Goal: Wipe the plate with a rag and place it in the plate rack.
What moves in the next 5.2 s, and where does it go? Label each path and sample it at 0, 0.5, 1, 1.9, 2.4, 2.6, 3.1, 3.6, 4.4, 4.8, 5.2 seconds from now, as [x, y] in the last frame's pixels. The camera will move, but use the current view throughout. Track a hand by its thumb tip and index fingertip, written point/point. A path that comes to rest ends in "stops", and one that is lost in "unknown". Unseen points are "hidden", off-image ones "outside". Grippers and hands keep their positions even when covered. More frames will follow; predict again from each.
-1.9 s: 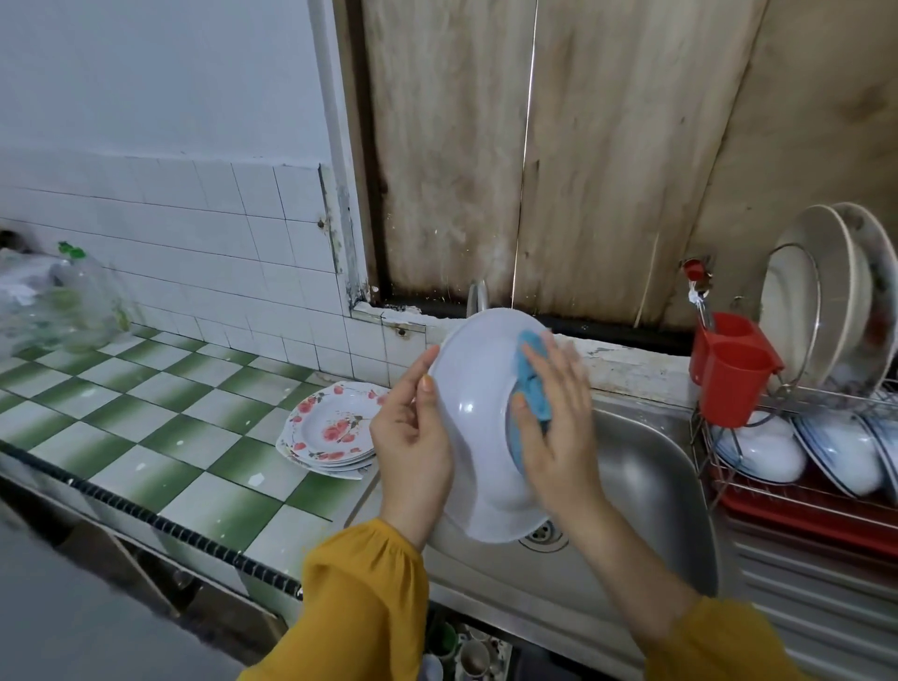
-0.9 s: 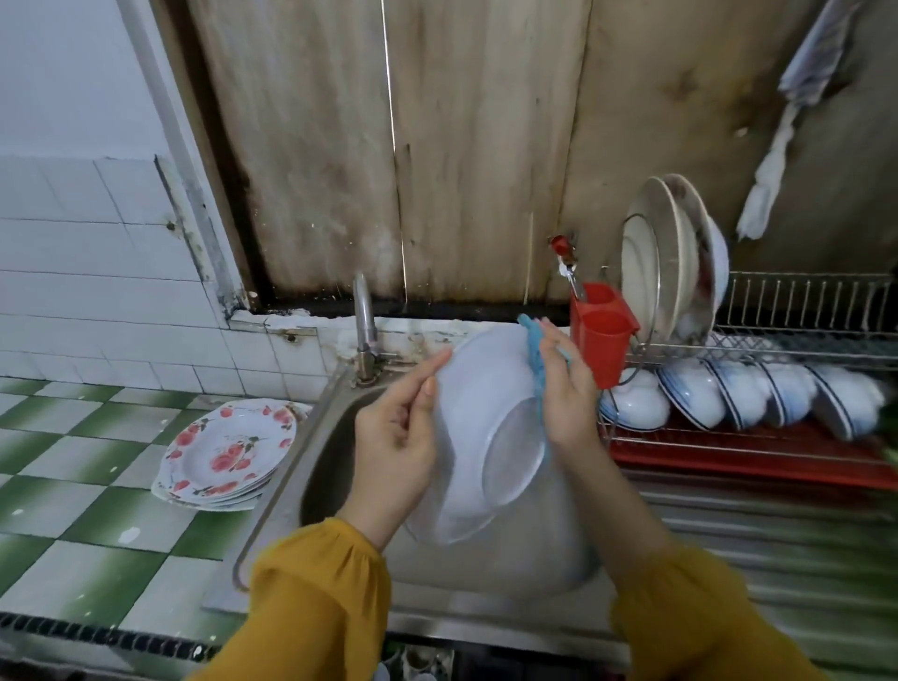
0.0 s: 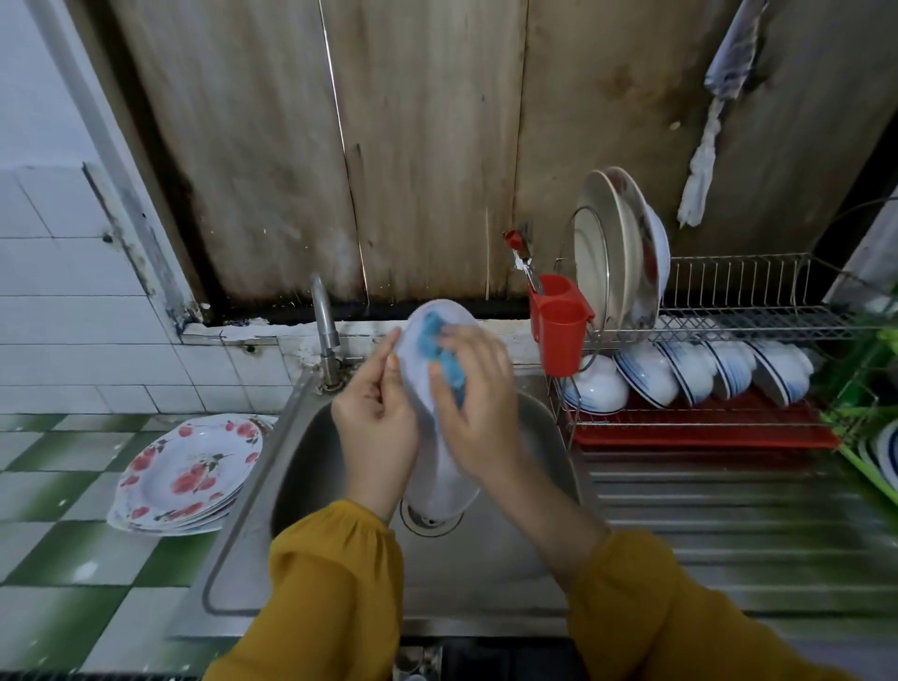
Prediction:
white plate with red roses: [439, 411] [426, 371] [396, 360] [427, 394] [427, 412] [427, 407] [420, 408] [406, 384] [427, 432] [407, 434] [386, 412]
blue rag: [441, 354] [493, 434] [484, 425] [502, 367] [458, 330] [406, 361] [427, 338] [413, 360] [474, 384] [414, 364] [412, 398]
left hand: [388, 358]/[389, 326] [313, 351]/[304, 320] [274, 360]/[266, 333] [345, 370]/[339, 333] [365, 376]/[355, 334] [359, 377]/[359, 333] [358, 372]/[354, 329] [338, 351]/[335, 310] [375, 400]/[385, 367] [354, 382]/[362, 356] [303, 378]/[307, 354]
right hand: [434, 360]/[434, 343] [474, 458]/[485, 445] [477, 421]/[480, 409] [503, 335]/[491, 332] [449, 311]/[434, 293] [404, 371]/[391, 351] [422, 342]/[410, 331] [407, 366]/[393, 347] [474, 336]/[461, 346] [407, 358]/[397, 319] [409, 416]/[400, 365]

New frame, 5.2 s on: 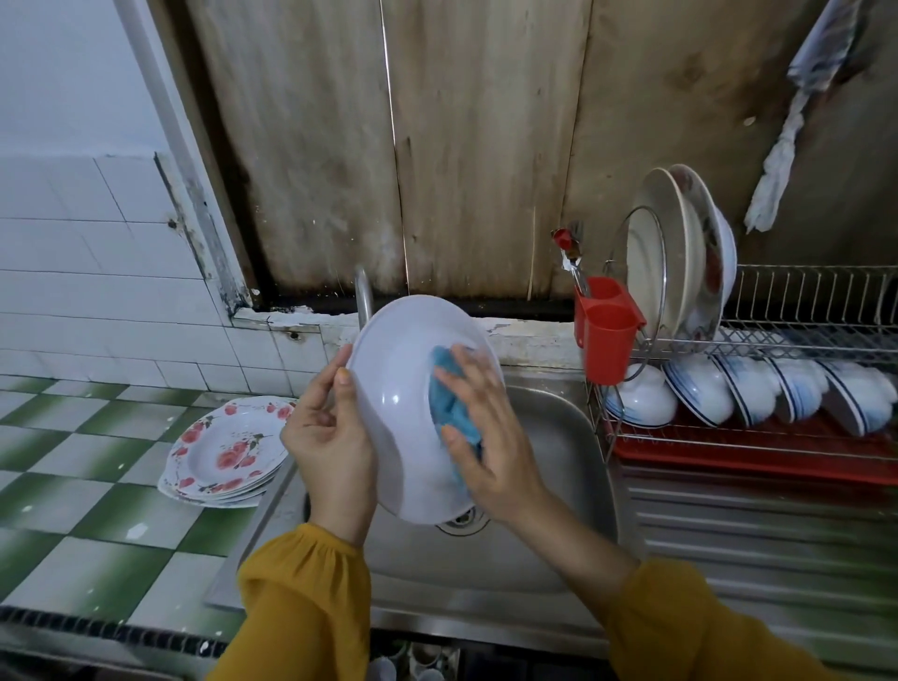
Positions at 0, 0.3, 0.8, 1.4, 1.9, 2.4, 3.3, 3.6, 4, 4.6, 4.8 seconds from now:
white plate with red roses: [422, 409] [429, 406] [434, 445] [452, 407] [454, 469] [386, 436] [267, 448] [270, 415] [303, 422] [296, 434] [290, 443]
blue rag: [449, 396] [446, 381] [428, 359] [542, 378] [541, 390] [433, 401] [284, 453] [251, 469] [249, 417] [288, 341] [216, 416]
left hand: [343, 369]/[348, 344] [354, 373]/[359, 347] [385, 382]/[397, 351] [325, 379]/[323, 350] [368, 407]/[389, 386] [310, 399]/[322, 366] [146, 437]/[152, 400] [173, 404]/[167, 368] [214, 400]/[211, 368] [212, 410]/[211, 368] [182, 413]/[192, 376]
right hand: [444, 414]/[438, 362] [436, 392]/[437, 338] [418, 361]/[407, 321] [541, 336]/[543, 360] [510, 342]/[500, 374] [413, 426]/[423, 361] [290, 484]/[264, 424] [240, 506]/[225, 437] [234, 456]/[230, 375] [264, 347]/[306, 297] [208, 440]/[202, 366]

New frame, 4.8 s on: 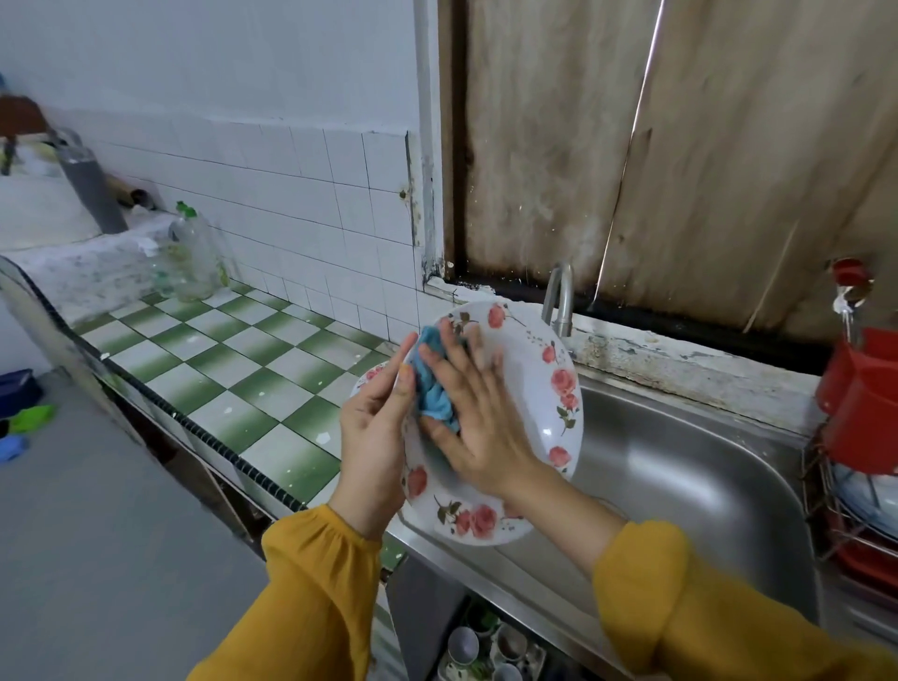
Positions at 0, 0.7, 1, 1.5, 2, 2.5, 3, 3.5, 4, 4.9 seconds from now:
white plate with red roses: [491, 421] [482, 428] [503, 423] [483, 406] [469, 407] [490, 402] [455, 388] [493, 406] [513, 408] [506, 395]
blue rag: [435, 376] [534, 335] [516, 321] [525, 363] [483, 421] [427, 444] [497, 428] [542, 338] [483, 328] [463, 341]
left hand: [415, 367]/[425, 337] [403, 385]/[411, 356] [428, 369]/[439, 344] [426, 365]/[425, 330] [399, 362]/[397, 338] [403, 364]/[406, 335] [377, 351]/[371, 325] [419, 361]/[422, 331] [441, 361]/[438, 324] [441, 348]/[440, 316]
right hand: [427, 396]/[433, 330] [515, 348]/[551, 296] [495, 340]/[544, 280] [511, 381]/[550, 323] [479, 444]/[476, 387] [419, 473]/[408, 414] [487, 451]/[481, 408] [522, 360]/[524, 331] [462, 343]/[486, 292] [440, 355]/[476, 298]

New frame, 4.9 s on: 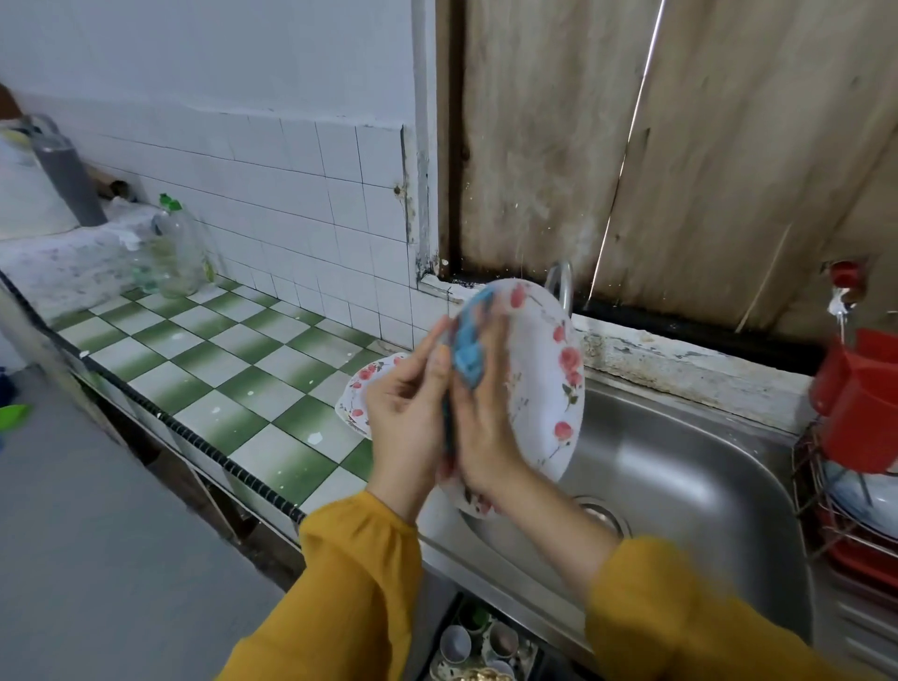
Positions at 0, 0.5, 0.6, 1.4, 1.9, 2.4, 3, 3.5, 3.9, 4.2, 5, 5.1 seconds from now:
white plate with red roses: [514, 397] [494, 383] [470, 382] [513, 424] [521, 433] [494, 410] [509, 435] [467, 395] [514, 434] [474, 423] [492, 421] [504, 422]
blue rag: [469, 341] [455, 383] [450, 427] [497, 367] [488, 367] [480, 383] [494, 350] [463, 440] [470, 359] [490, 444] [544, 386] [559, 348]
left hand: [447, 349]/[445, 316] [424, 341]/[423, 304] [402, 331]/[399, 302] [459, 377]/[455, 337] [459, 382]/[457, 345] [427, 366]/[426, 337] [442, 378]/[442, 346] [406, 358]/[401, 323] [449, 383]/[443, 345] [411, 378]/[406, 342] [438, 370]/[425, 332] [452, 375]/[444, 334]
right hand: [446, 356]/[481, 298] [439, 406]/[440, 344] [438, 453]/[427, 411] [474, 381]/[524, 323] [467, 386]/[512, 324] [462, 407]/[478, 348] [475, 369]/[508, 310] [459, 461]/[468, 402] [457, 379]/[490, 320] [484, 462]/[496, 407] [530, 398]/[565, 351] [540, 357]/[582, 313]

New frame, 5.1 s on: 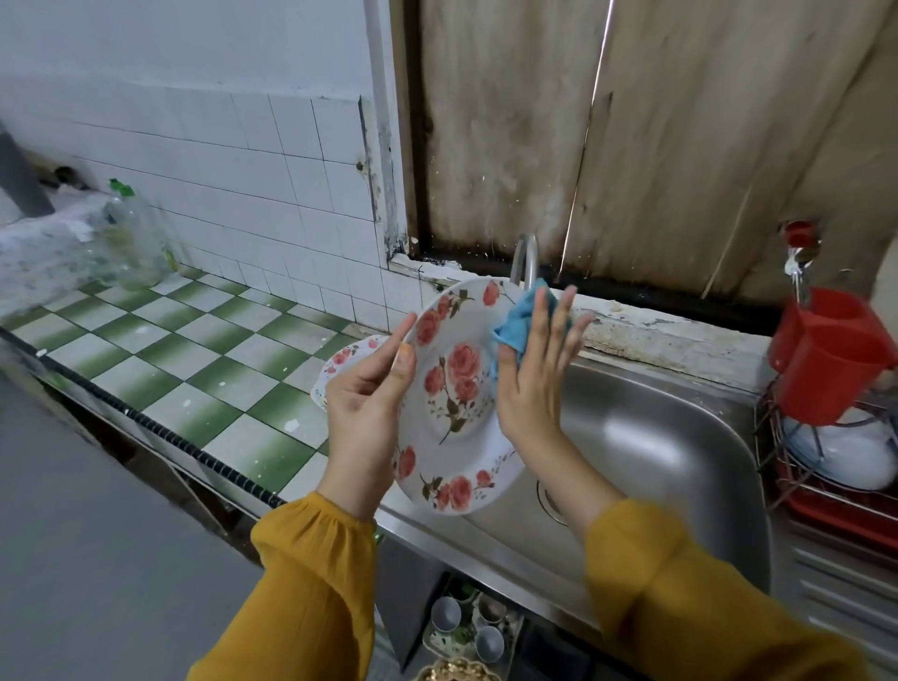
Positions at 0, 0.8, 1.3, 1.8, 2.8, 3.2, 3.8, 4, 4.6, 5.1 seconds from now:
white plate with red roses: [466, 396] [444, 420] [495, 417] [503, 391] [520, 393] [498, 369] [502, 365] [467, 365] [487, 372] [510, 371]
blue rag: [522, 320] [455, 497] [566, 425] [564, 335] [491, 411] [498, 394] [485, 421] [545, 407] [538, 315] [582, 341]
left hand: [412, 352]/[402, 310] [350, 360]/[365, 339] [472, 376]/[467, 371] [496, 392]/[488, 330] [433, 364]/[443, 333] [407, 351]/[411, 321] [408, 348]/[415, 317] [374, 355]/[383, 323] [395, 338]/[395, 310] [408, 357]/[415, 324]
right hand: [503, 330]/[544, 284] [446, 518]/[417, 455] [554, 441]/[531, 423] [540, 352]/[563, 297] [474, 441]/[467, 383] [486, 418]/[494, 342] [451, 447]/[447, 391] [541, 395]/[542, 353] [537, 281]/[514, 275] [596, 305]/[577, 290]

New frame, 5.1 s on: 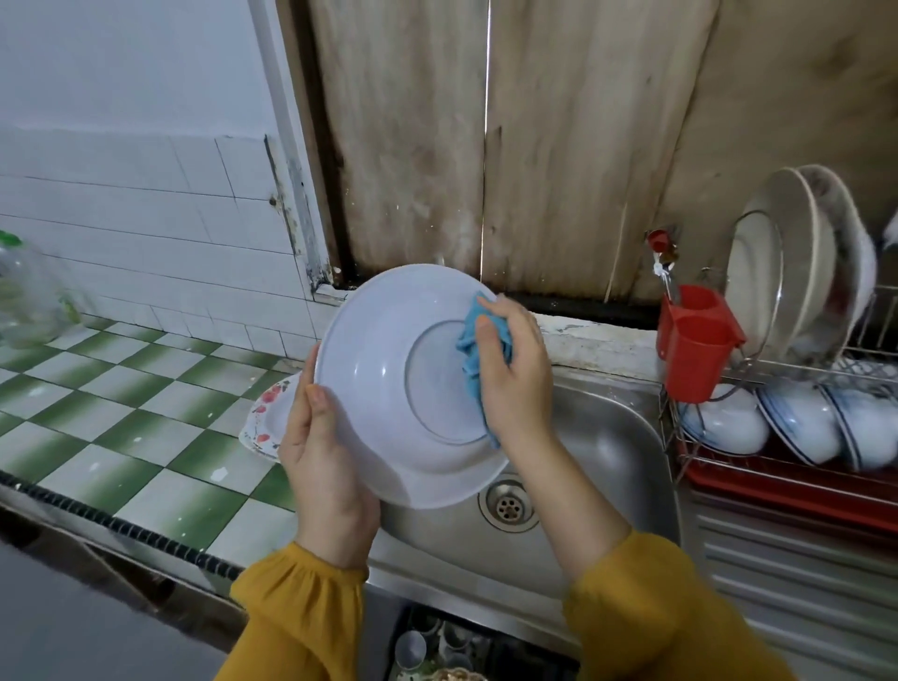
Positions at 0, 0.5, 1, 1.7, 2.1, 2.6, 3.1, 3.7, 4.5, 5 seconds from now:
white plate with red roses: [417, 386] [476, 407] [502, 430] [475, 398] [541, 432] [676, 455] outside outside outside outside
blue rag: [480, 351] [562, 385] [459, 417] [568, 451] [612, 372] [782, 480] outside outside outside outside
left hand: [314, 384]/[317, 351] [381, 397]/[391, 362] [405, 407]/[424, 379] [377, 395]/[393, 363] [480, 381]/[490, 351] [652, 339]/[684, 338] outside outside [886, 300]/[867, 275] [885, 303]/[867, 273]
right hand: [484, 316]/[473, 304] [574, 342]/[563, 328] [421, 437]/[425, 389] [568, 434]/[576, 389] [628, 347]/[613, 323] [790, 381]/[795, 374] [877, 542]/outside outside outside [894, 337]/outside

